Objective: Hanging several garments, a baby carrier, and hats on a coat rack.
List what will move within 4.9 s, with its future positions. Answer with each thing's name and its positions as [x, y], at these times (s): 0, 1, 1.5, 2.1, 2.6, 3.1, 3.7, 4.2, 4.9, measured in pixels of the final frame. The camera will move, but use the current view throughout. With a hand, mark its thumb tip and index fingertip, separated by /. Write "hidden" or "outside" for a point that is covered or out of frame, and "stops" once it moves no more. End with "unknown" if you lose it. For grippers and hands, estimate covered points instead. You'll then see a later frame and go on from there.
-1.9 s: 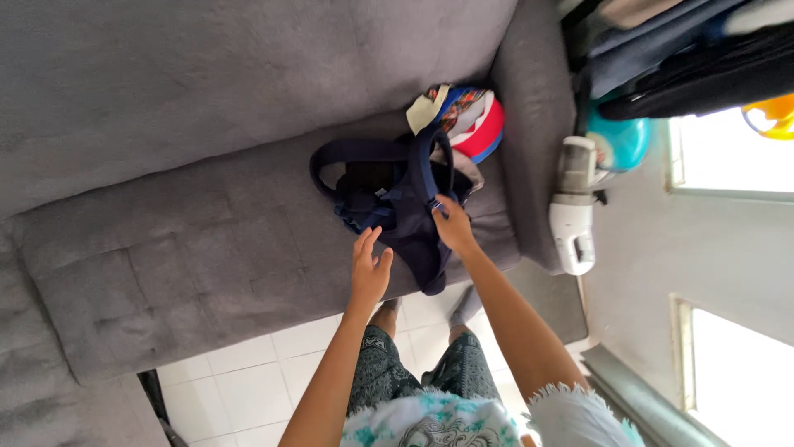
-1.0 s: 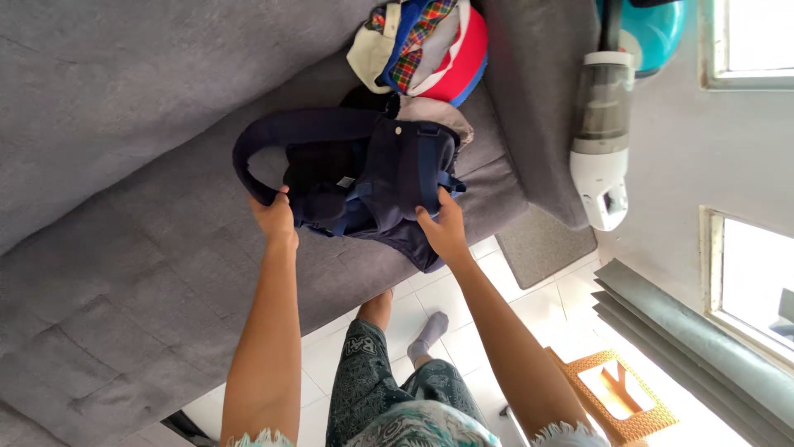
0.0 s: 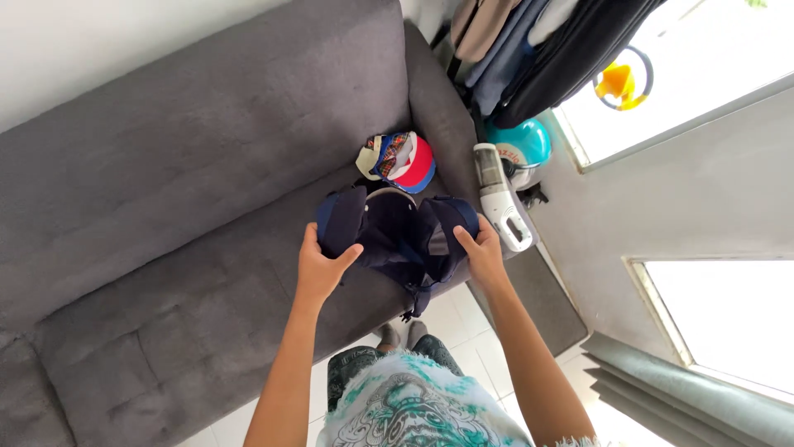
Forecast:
navy baby carrier: [397, 236] [424, 297] [411, 282] [391, 289] [386, 301] [385, 299] [420, 302] [492, 294] [505, 271]
left hand: [360, 246]/[332, 226] [420, 284]/[418, 252] [416, 275]/[404, 239] [359, 300]/[375, 253] [358, 311]/[395, 261] [298, 260]/[302, 207] [405, 282]/[373, 215] [509, 291]/[474, 219] [518, 253]/[488, 211]
right hand: [456, 229]/[457, 212] [446, 268]/[434, 251] [417, 297]/[431, 283] [400, 267]/[418, 237] [400, 272]/[412, 238] [399, 264]/[433, 238] [423, 272]/[468, 250] [498, 280]/[561, 225] [529, 285]/[565, 238]

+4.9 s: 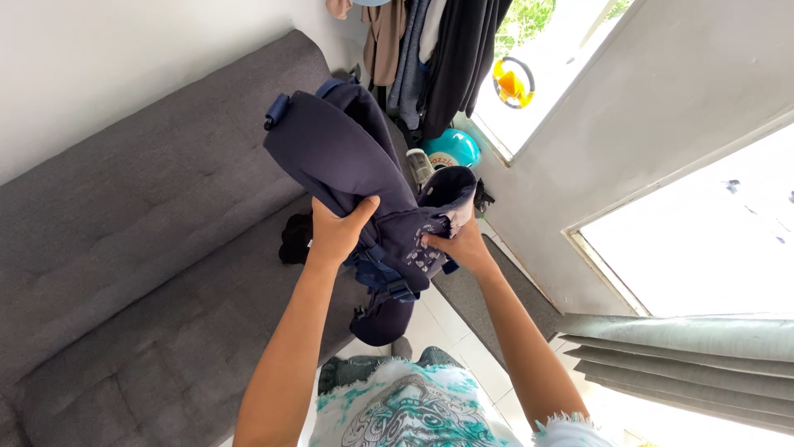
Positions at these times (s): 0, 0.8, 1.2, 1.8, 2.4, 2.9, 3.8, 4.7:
navy baby carrier: [387, 223] [373, 206] [356, 180] [348, 185] [375, 133] [436, 31] outside outside
left hand: [374, 197]/[351, 173] [348, 171]/[327, 144] [309, 137]/[289, 105] [298, 127]/[287, 95] [367, 90]/[342, 51] [447, 30]/outside outside outside
right hand: [423, 239]/[443, 195] [422, 217]/[443, 183] [394, 244]/[417, 209] [408, 211]/[410, 201] [458, 118]/[457, 100] [430, 33]/outside outside outside

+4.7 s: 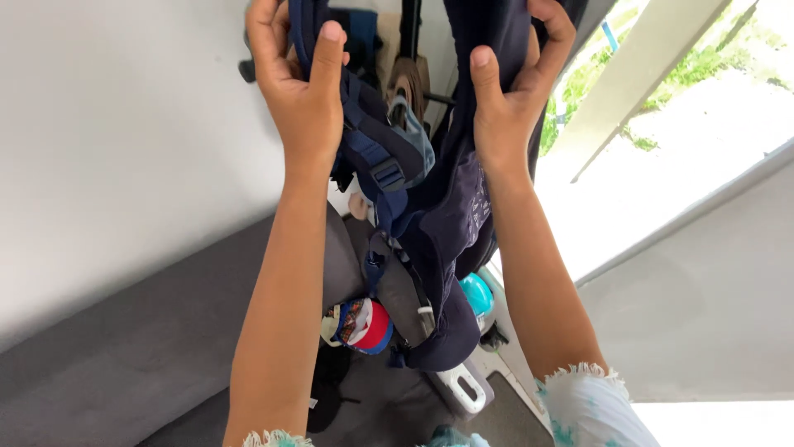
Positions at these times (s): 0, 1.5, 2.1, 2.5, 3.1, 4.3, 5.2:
navy baby carrier: [440, 199] [442, 177] [440, 182] [437, 183] [449, 341] stops
black cap with white patch: [325, 397] [325, 397] [325, 397] [325, 397] [325, 397] [325, 397] [278, 393]
left hand: [333, 28]/outside [399, 29]/outside [404, 73]/[369, 22] [406, 91]/[372, 52] [400, 170]/[369, 134] [298, 421]/[285, 409] outside
right hand: [476, 52]/[532, 16] [459, 30]/[500, 3] [440, 53]/[476, 22] [438, 64]/[474, 25] [449, 150]/[473, 116] [321, 394]/[319, 376] [324, 408]/[336, 397]

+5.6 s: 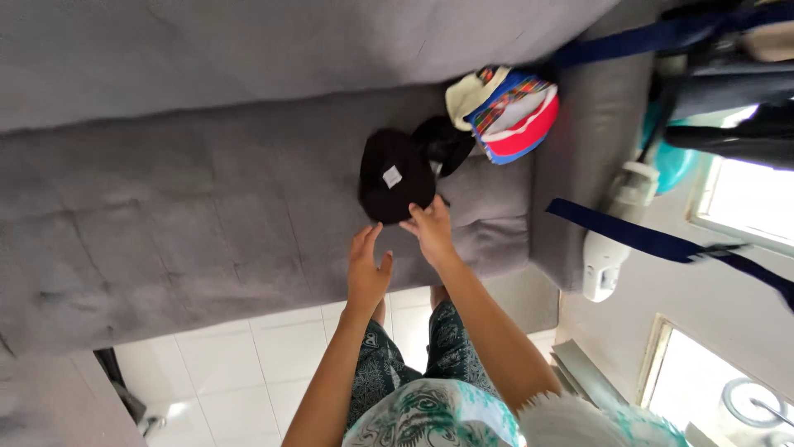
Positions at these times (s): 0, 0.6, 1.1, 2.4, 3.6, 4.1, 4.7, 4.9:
black cap with white patch: [396, 176] [484, 242] [627, 306] hidden hidden hidden hidden hidden
left hand: [388, 251]/[381, 225] [420, 311]/[449, 277] [420, 346]/[489, 320] unknown
right hand: [412, 204]/[416, 194] [556, 232]/[496, 204] [770, 249]/[706, 192] outside unknown

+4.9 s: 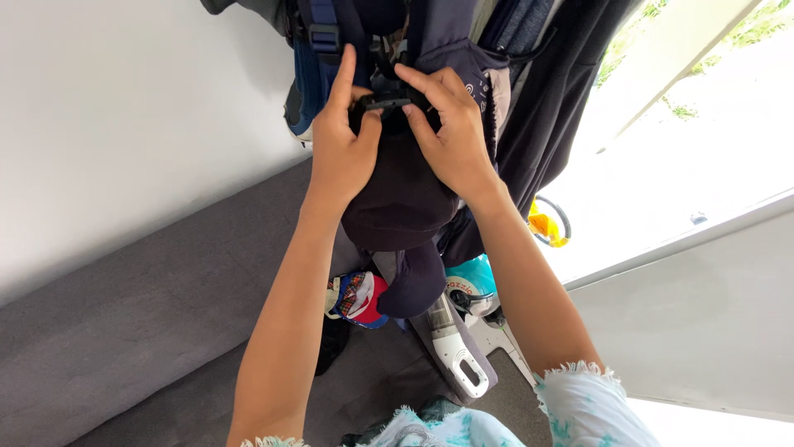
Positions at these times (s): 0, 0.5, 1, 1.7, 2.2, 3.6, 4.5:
navy baby carrier: [453, 56] [453, 56] [453, 56] [453, 56] [453, 56] [366, 267] [399, 243]
black cap with white patch: [399, 184] [399, 159] [404, 170] [386, 164] stops
left hand: [371, 113]/[346, 44] [372, 66]/[374, 45] [379, 126]/[373, 86] [325, 257]/[315, 230] [301, 336]/[299, 313] [367, 292]/[357, 274] [346, 248]/[333, 227]
right hand: [407, 110]/[398, 67] [416, 63]/[417, 43] [415, 114]/[416, 67] [405, 252]/[415, 218] [357, 330]/[363, 303] [406, 248]/[405, 229] [411, 272]/[437, 233]

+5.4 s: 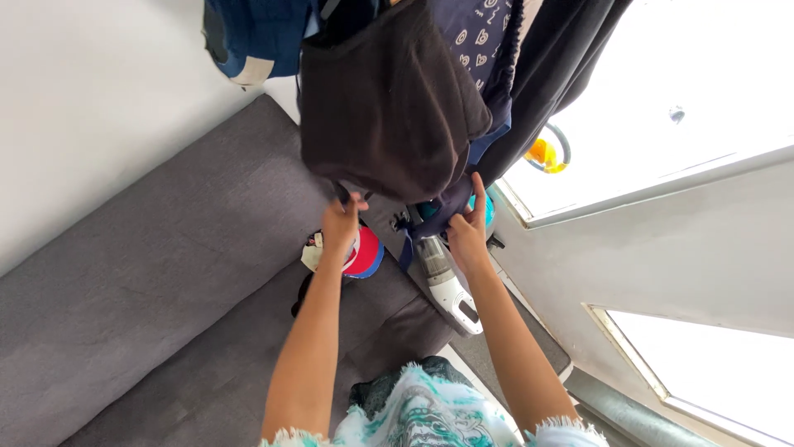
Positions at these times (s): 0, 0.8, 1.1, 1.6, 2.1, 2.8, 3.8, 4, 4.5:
navy baby carrier: [457, 196] [444, 205] [480, 183] [496, 160] [487, 137] [466, 159] [461, 168] [461, 168] [452, 176]
left hand: [352, 200]/[354, 196] [444, 249]/[434, 230] [455, 238]/[446, 228] [467, 230]/[458, 210] [436, 225]/[433, 210] [408, 231]/[407, 219] [378, 246]/[376, 234] [369, 236]/[368, 224] [333, 201]/[321, 187]
right hand: [450, 221]/[475, 175] [455, 236]/[473, 204] [452, 264]/[457, 227] [501, 210]/[504, 200] [479, 174]/[480, 156] [425, 191]/[429, 177] [411, 234]/[436, 211] [412, 220]/[439, 203] [410, 212]/[408, 208]

